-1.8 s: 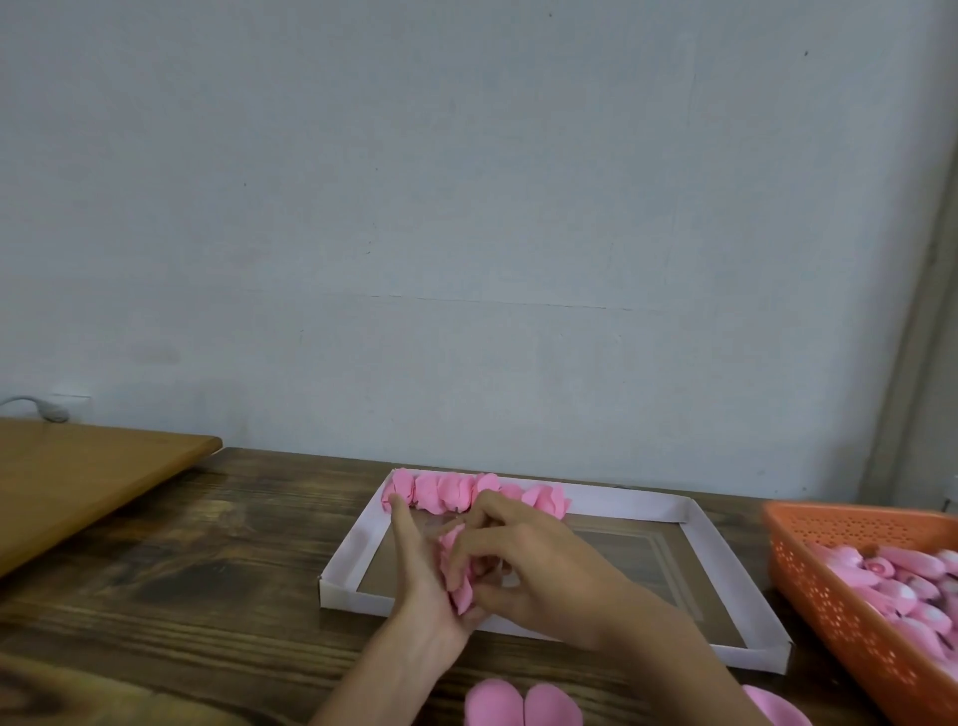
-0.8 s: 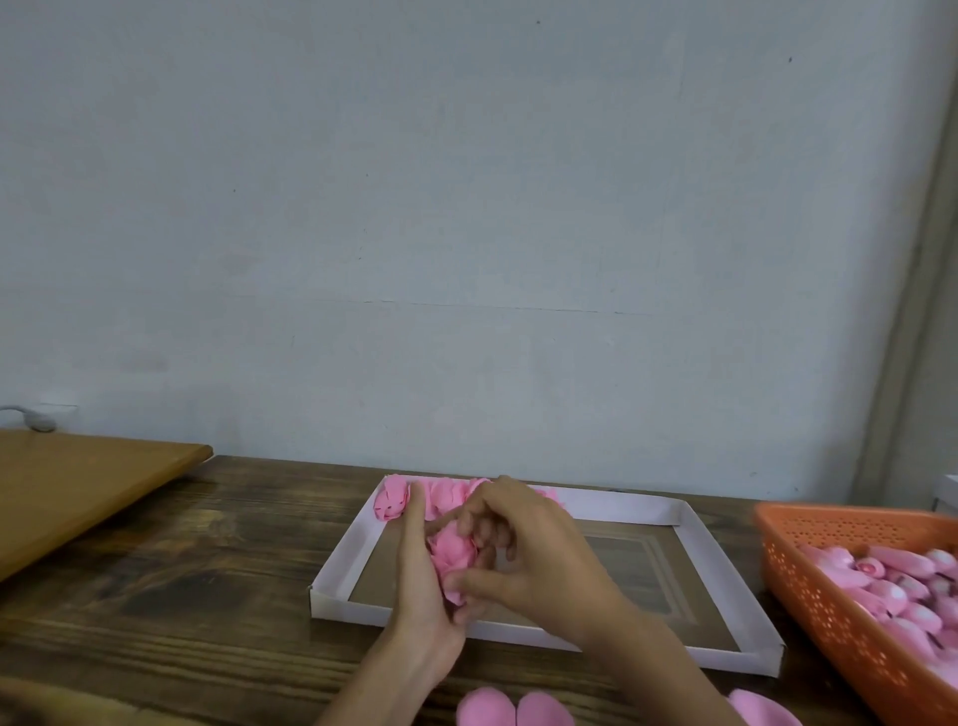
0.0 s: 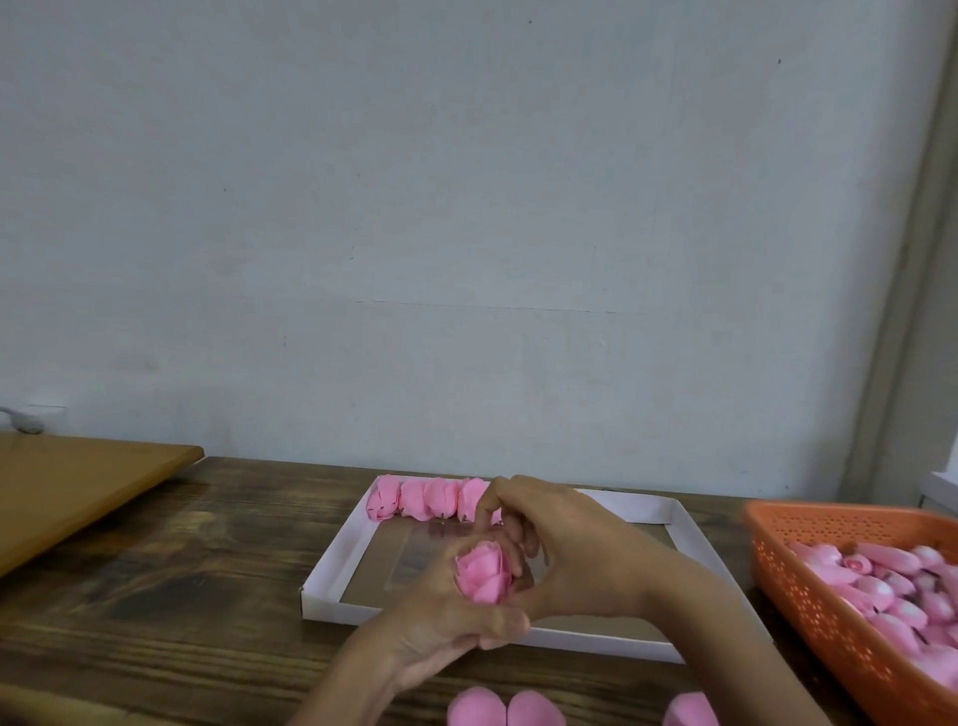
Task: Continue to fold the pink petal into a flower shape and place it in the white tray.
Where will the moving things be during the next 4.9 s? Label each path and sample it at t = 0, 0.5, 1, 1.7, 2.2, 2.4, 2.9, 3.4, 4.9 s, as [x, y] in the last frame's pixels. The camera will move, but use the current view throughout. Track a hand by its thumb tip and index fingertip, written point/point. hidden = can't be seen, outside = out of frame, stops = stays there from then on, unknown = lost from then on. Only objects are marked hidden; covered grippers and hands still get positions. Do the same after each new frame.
pink foam rose: [482, 573] [474, 561] [468, 556] [463, 558] [431, 548] [429, 546] [434, 533] [461, 516] [445, 509]
left hand: [539, 628]/[541, 557] [542, 579]/[518, 542] [524, 570]/[509, 559] [511, 571]/[498, 549] [445, 499]/[433, 495] [439, 493]/[432, 515] [442, 483]/[453, 479] [466, 541]/[479, 488] [470, 521]/[475, 474]
right hand: [503, 609]/[483, 534] [497, 587]/[460, 535] [491, 579]/[455, 529] [482, 571]/[456, 546] [418, 570]/[441, 540] [421, 568]/[437, 539] [431, 561]/[442, 540] [468, 531]/[463, 521] [458, 541]/[463, 511]

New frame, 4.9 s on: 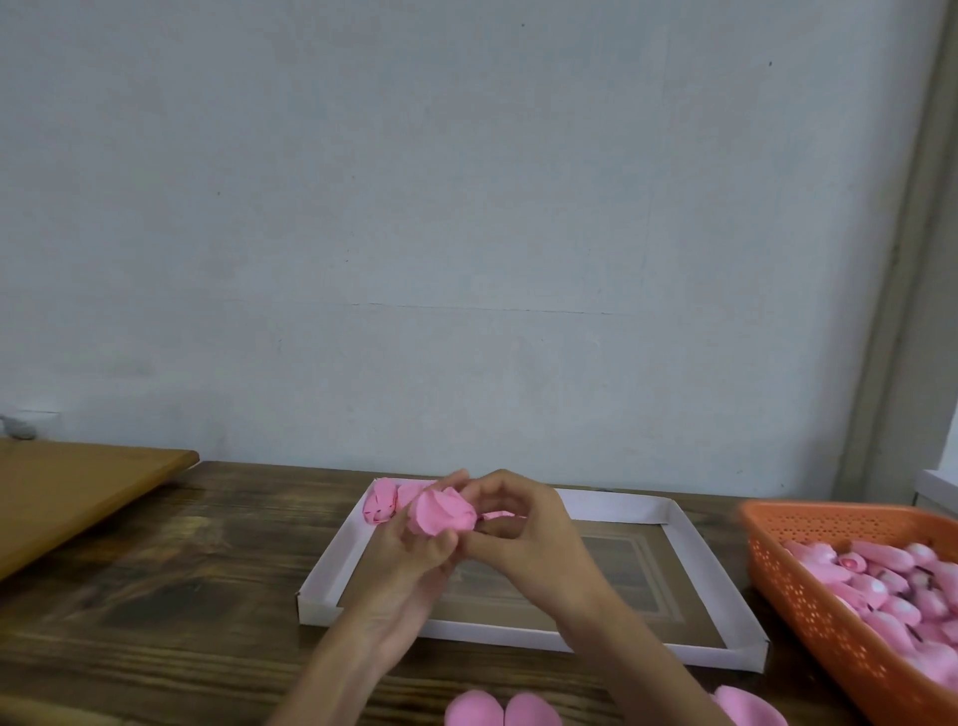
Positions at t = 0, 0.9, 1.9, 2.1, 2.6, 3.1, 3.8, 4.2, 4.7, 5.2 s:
pink foam rose: [442, 512] [430, 535] [459, 554] [457, 554] [452, 553] [457, 554] [458, 563] [462, 552] [467, 546] [429, 528]
left hand: [466, 525]/[471, 476] [417, 475]/[463, 512] [460, 496]/[498, 542] [458, 496]/[496, 536] [450, 489]/[505, 540] [450, 484]/[500, 514] [443, 487]/[503, 529] [520, 598]/[520, 553] [519, 566]/[500, 529] [492, 528]/[465, 521]
right hand: [454, 545]/[459, 514] [446, 539]/[430, 508] [477, 562]/[470, 550] [481, 564]/[470, 557] [476, 564]/[465, 565] [464, 567]/[457, 528] [465, 559]/[468, 548] [484, 554]/[483, 539] [471, 560]/[452, 530] [454, 552]/[473, 517]

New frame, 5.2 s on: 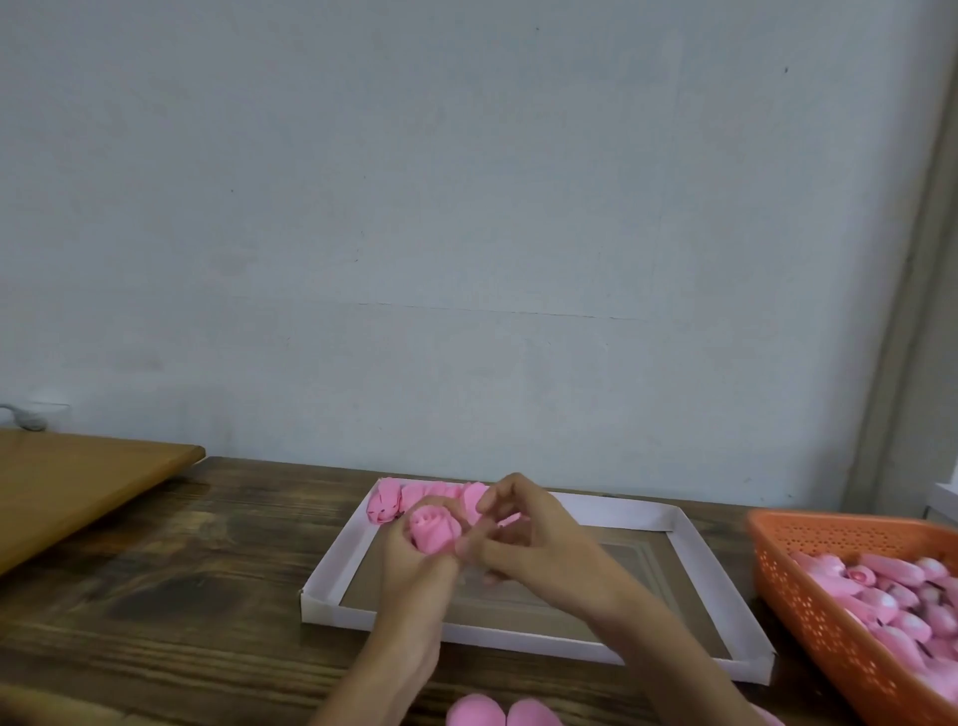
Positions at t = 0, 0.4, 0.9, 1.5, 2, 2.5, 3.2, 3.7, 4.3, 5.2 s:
pink foam rose: [434, 528] [403, 524] [414, 530] [414, 534] [417, 551] [411, 544] [415, 540] [431, 547] [453, 534] [447, 525]
left hand: [497, 530]/[470, 523] [452, 500]/[430, 472] [469, 509]/[454, 490] [473, 511]/[440, 494] [448, 485]/[434, 505] [365, 475]/[426, 503] [371, 479]/[432, 500] [381, 477]/[455, 493] [424, 500]/[475, 492] [507, 545]/[477, 487]
right hand: [459, 553]/[478, 519] [416, 565]/[434, 514] [441, 547]/[426, 548] [428, 552]/[418, 550] [424, 538]/[409, 569] [435, 584]/[433, 558] [436, 560]/[432, 563] [443, 551]/[424, 520] [482, 522]/[478, 523] [484, 528]/[466, 537]

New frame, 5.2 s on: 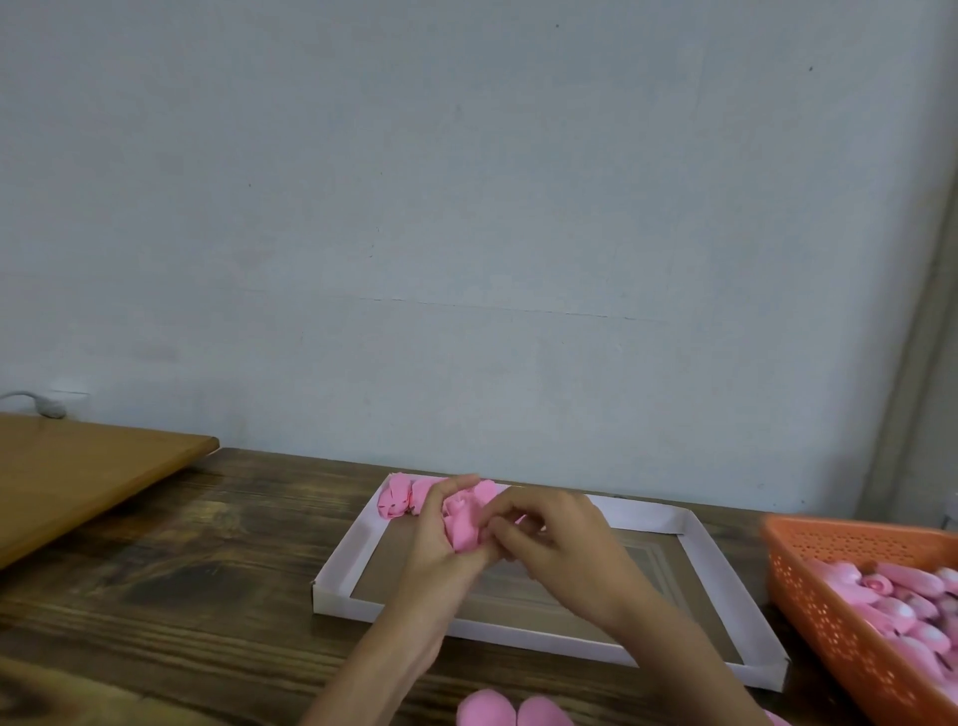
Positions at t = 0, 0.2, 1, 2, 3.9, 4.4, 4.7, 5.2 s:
pink foam rose: [464, 521] [468, 526] [484, 545] [587, 532] [577, 507] stops
pink five-lobed petal sheet: [515, 714] [515, 714] [515, 714] hidden [515, 720] [529, 565] [520, 536] [499, 528]
left hand: [519, 543]/[490, 484] [519, 544]/[485, 487] [520, 544]/[509, 502] [516, 549]/[520, 542] [493, 701]/[490, 691] [496, 534]/[506, 536] [487, 528]/[503, 522] [498, 520]/[483, 510]
right hand: [497, 526]/[479, 534] [499, 535]/[487, 515] [475, 563]/[480, 526] [589, 532]/[585, 533] unknown

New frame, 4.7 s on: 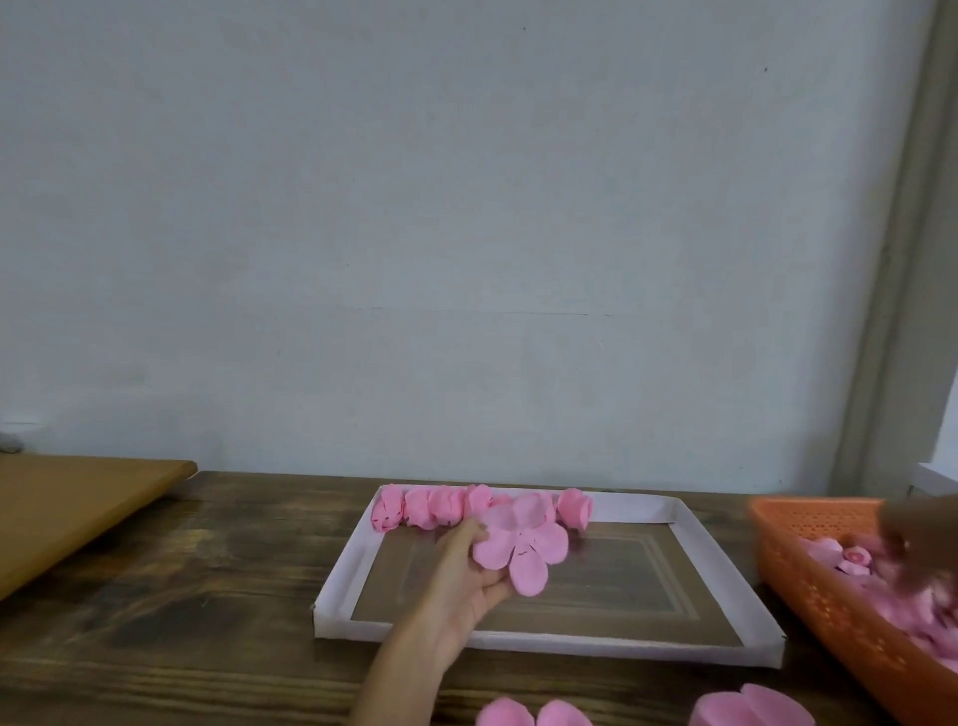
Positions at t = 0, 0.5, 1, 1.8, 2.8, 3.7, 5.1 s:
pink five-lobed petal sheet: [521, 539] [500, 534] [491, 534] [500, 535] [499, 536] [503, 532] [499, 587]
pink foam bud core: hidden [607, 449] [520, 504] [514, 504] [511, 505] [532, 491] [502, 545]
left hand: [487, 534]/[501, 526] [498, 525]/[481, 516] [479, 518]/[482, 525] [513, 493]/[510, 506] [489, 494]/[491, 497] [456, 497]/[486, 506] [448, 495]/[490, 512]
right hand: [793, 606]/[805, 586] [596, 466]/[612, 459] [511, 520]/[513, 511] [499, 512]/[508, 505] [494, 529]/[507, 496] [506, 503]/[529, 497] [474, 563]/[488, 555]

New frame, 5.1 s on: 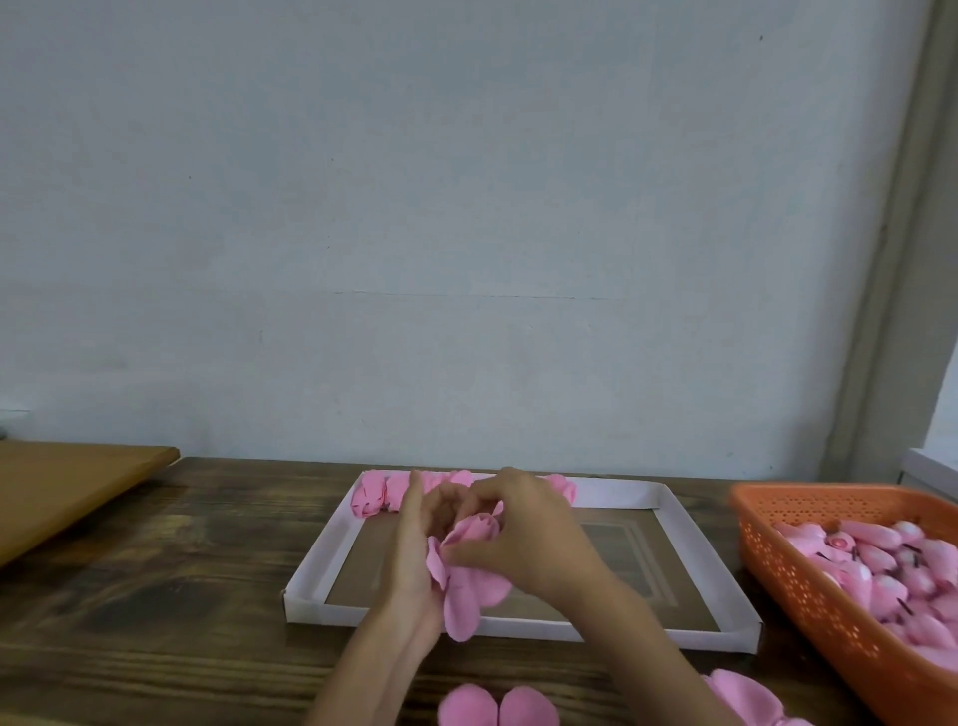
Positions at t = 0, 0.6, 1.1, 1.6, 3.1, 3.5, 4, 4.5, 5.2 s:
pink five-lobed petal sheet: [467, 573] [454, 581] [445, 581] [428, 569] [427, 553] [415, 547] [422, 543] [417, 551] [425, 549]
pink foam bud core: [474, 531] [450, 545] [426, 546] [417, 553] hidden hidden hidden hidden hidden
right hand: [443, 549]/[457, 541] [436, 555]/[443, 545] [451, 552]/[436, 536] [433, 596]/[420, 581] [426, 569]/[419, 551] [415, 550]/[409, 545] [434, 533]/[428, 515] [463, 515]/[479, 503] [435, 546]/[449, 537]

